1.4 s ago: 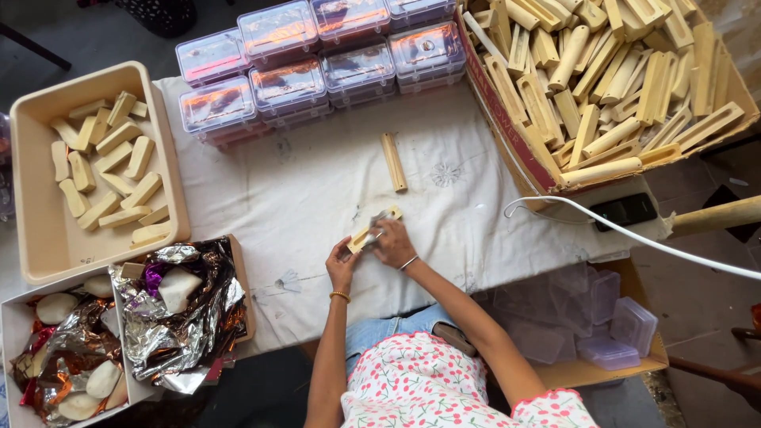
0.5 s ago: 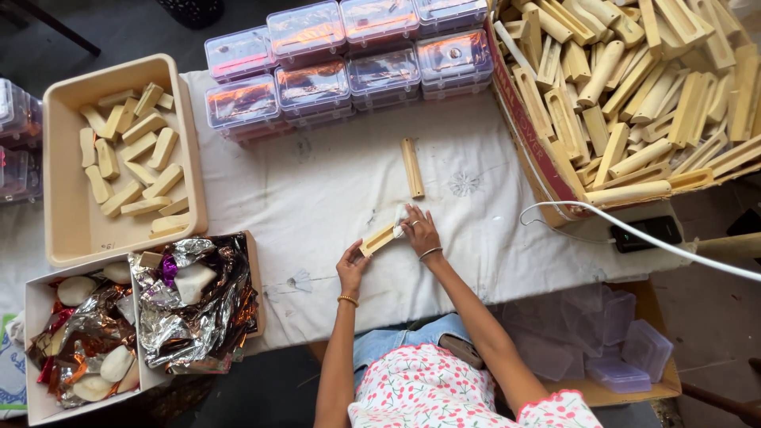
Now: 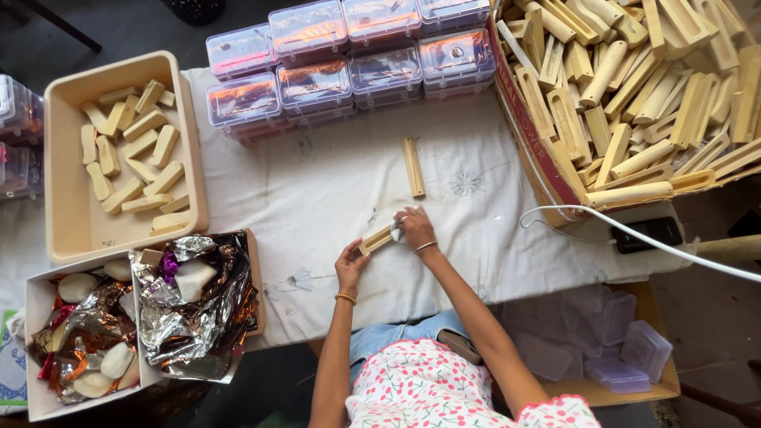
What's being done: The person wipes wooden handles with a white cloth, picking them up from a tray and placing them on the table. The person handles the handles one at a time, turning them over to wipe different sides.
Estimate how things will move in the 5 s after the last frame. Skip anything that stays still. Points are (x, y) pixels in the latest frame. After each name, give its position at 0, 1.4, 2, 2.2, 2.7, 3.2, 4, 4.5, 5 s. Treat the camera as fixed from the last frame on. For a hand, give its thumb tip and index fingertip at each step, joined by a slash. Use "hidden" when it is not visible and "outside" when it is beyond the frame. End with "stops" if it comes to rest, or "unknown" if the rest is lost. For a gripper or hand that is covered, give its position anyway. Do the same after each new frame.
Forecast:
grooved wooden handle: (382, 238) (385, 241) (389, 237) (392, 238) (400, 227) (365, 214) (368, 211) (395, 238) (402, 245)
white cloth: (397, 232) (400, 220) (403, 217) (408, 215) (424, 210) (378, 225) (371, 229) (405, 220) (418, 224)
left hand: (370, 256)/(362, 238) (368, 246)/(368, 243) (376, 247)/(379, 240) (378, 246)/(390, 249) (384, 241)/(386, 236) (362, 235)/(372, 244) (364, 236)/(379, 244) (384, 247)/(388, 266) (390, 254)/(390, 275)
right hand: (397, 224)/(395, 217) (401, 223)/(393, 209) (406, 199)/(392, 209) (395, 207)/(403, 211) (432, 187)/(403, 197) (387, 212)/(376, 226) (381, 215)/(377, 216) (408, 200)/(400, 200) (417, 199)/(419, 206)

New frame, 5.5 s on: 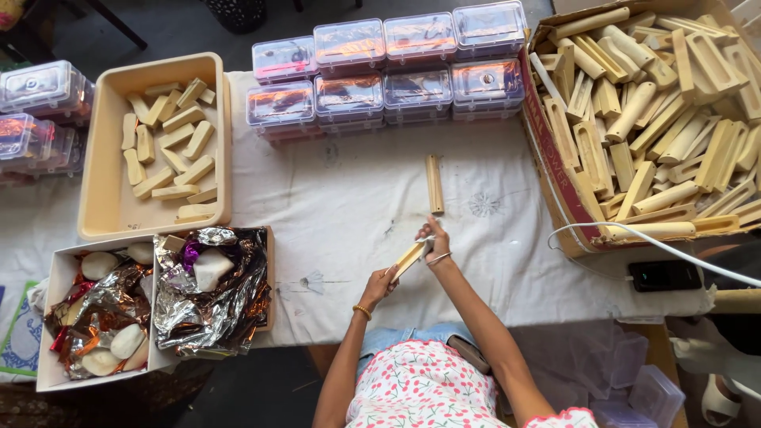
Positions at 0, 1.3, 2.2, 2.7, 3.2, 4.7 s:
grooved wooden handle: (409, 258) (411, 256) (373, 249) (373, 252) (393, 250) (401, 245)
white cloth: (427, 243) (427, 238) (385, 248) (397, 246) (415, 226) (421, 226)
left hand: (396, 263)/(396, 283) (399, 271)/(402, 287) (384, 250)/(368, 231) (368, 249)/(357, 236) (382, 261)/(374, 249) (394, 262)/(394, 271)
right hand: (427, 216)/(428, 222) (430, 208)/(431, 219) (380, 258)/(382, 241) (385, 261)/(388, 239) (420, 210)/(419, 227) (425, 210)/(418, 214)

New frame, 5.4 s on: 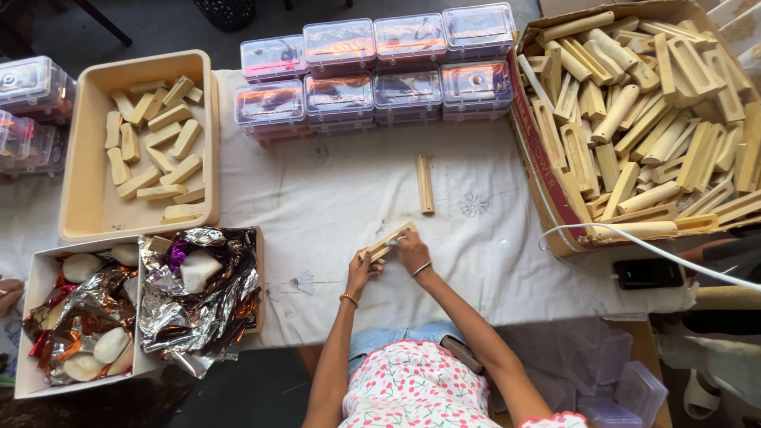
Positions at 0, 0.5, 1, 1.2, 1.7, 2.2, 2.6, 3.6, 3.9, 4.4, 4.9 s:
grooved wooden handle: (390, 241) (388, 243) (390, 243) (389, 244) (390, 245) (364, 232) (350, 210) stops
grooved wooden handle: (424, 184) (424, 184) (424, 184) (424, 184) (424, 184) (424, 184) (434, 185) (411, 217) (409, 223) (402, 227) (408, 235)
white cloth: (396, 241) (406, 234) (400, 242) (417, 228) (367, 245) (443, 216) (425, 201) (415, 245) (441, 219) (438, 215) (390, 246)
left hand: (368, 250)/(373, 247) (369, 249)/(377, 250) (367, 249)/(375, 251) (368, 249)/(377, 251) (350, 245)/(366, 253) (339, 240)/(350, 242) (340, 250)/(321, 244) (415, 222)/(400, 214) (416, 246)/(386, 221) (385, 241)/(379, 233) (379, 240)/(383, 238)
right hand: (393, 243)/(394, 240) (401, 235)/(407, 236) (394, 247)/(396, 240) (412, 230)/(414, 223) (371, 265)/(360, 244) (451, 219)/(449, 212) (418, 206)/(441, 184) (415, 252)/(412, 245) (442, 227)/(451, 211) (442, 223)/(449, 210) (398, 243)/(387, 242)

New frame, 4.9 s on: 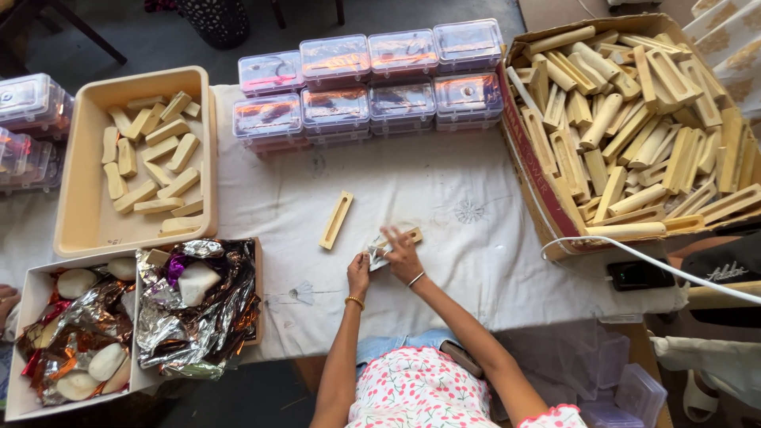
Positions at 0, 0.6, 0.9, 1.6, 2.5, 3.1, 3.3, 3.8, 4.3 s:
grooved wooden handle: (396, 244) (384, 247) (387, 246) (388, 242) (383, 243) (381, 246) (383, 246) (377, 248) (394, 247)
white cloth: (378, 256) (384, 253) (396, 247) (407, 237) (393, 238) (401, 226) (401, 230) (389, 237) (367, 255)
right hand: (386, 253)/(375, 251) (392, 255)/(386, 247) (389, 263)/(393, 241) (397, 248)/(403, 229) (389, 254)/(391, 237) (398, 236)/(398, 224) (408, 229)/(411, 227) (386, 247)/(375, 239) (371, 255)/(364, 247)

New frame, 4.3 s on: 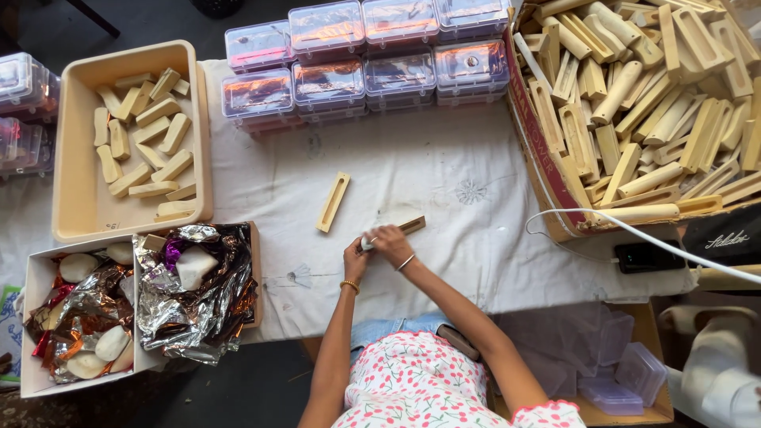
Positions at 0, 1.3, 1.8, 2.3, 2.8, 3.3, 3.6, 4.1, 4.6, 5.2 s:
white cloth: (370, 239) (380, 238) (377, 239) (394, 228) (422, 218) (416, 222) (421, 223) (406, 222) (406, 229) (442, 212)
left hand: (372, 247)/(371, 233) (378, 248)/(377, 231) (381, 246)/(379, 231) (380, 245)/(380, 231) (379, 241)/(379, 233) (379, 242)/(378, 234) (378, 243)/(378, 235) (380, 239)/(379, 232) (391, 242)/(391, 241) (386, 239)/(386, 236)
right hand: (375, 239)/(367, 232) (391, 234)/(384, 229) (388, 236)/(380, 232) (404, 228)/(400, 224) (418, 225)/(413, 210) (415, 227)/(410, 217) (420, 228)/(412, 213) (408, 230)/(400, 219) (418, 229)/(415, 221) (444, 213)/(446, 202)

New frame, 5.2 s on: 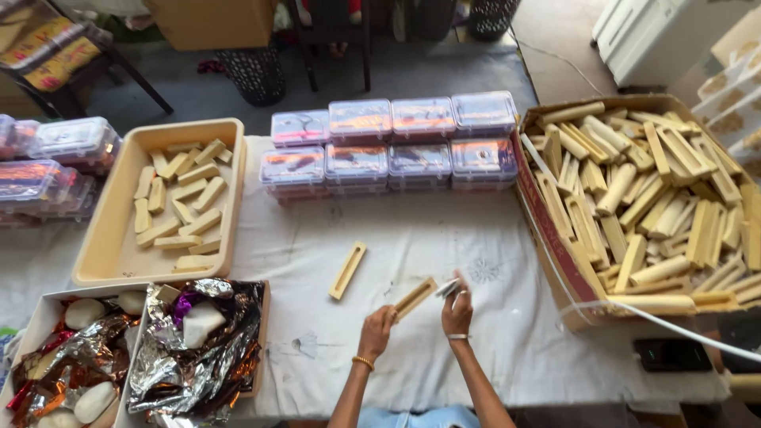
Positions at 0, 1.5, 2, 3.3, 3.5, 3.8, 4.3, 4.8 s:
grooved wooden handle: (414, 298) (392, 295) (389, 300) (412, 293) (426, 330) (426, 296) (425, 303) (429, 308)
white cloth: (448, 287) (441, 300) (438, 308) (407, 310) (436, 302) (414, 314) (416, 308) (425, 306)
left hand: (393, 310)/(393, 308) (382, 312)/(390, 315) (380, 315)/(388, 319) (404, 329)/(407, 317) (416, 335)/(420, 340) (409, 325)/(412, 335) (405, 324)/(408, 341) (410, 327)/(415, 343)
right hand: (450, 288)/(452, 277) (459, 285)/(439, 289) (465, 289)/(446, 291) (397, 303)/(408, 296) (441, 282)/(434, 288) (416, 293)/(413, 295) (425, 284)/(420, 293) (422, 289)/(423, 292)

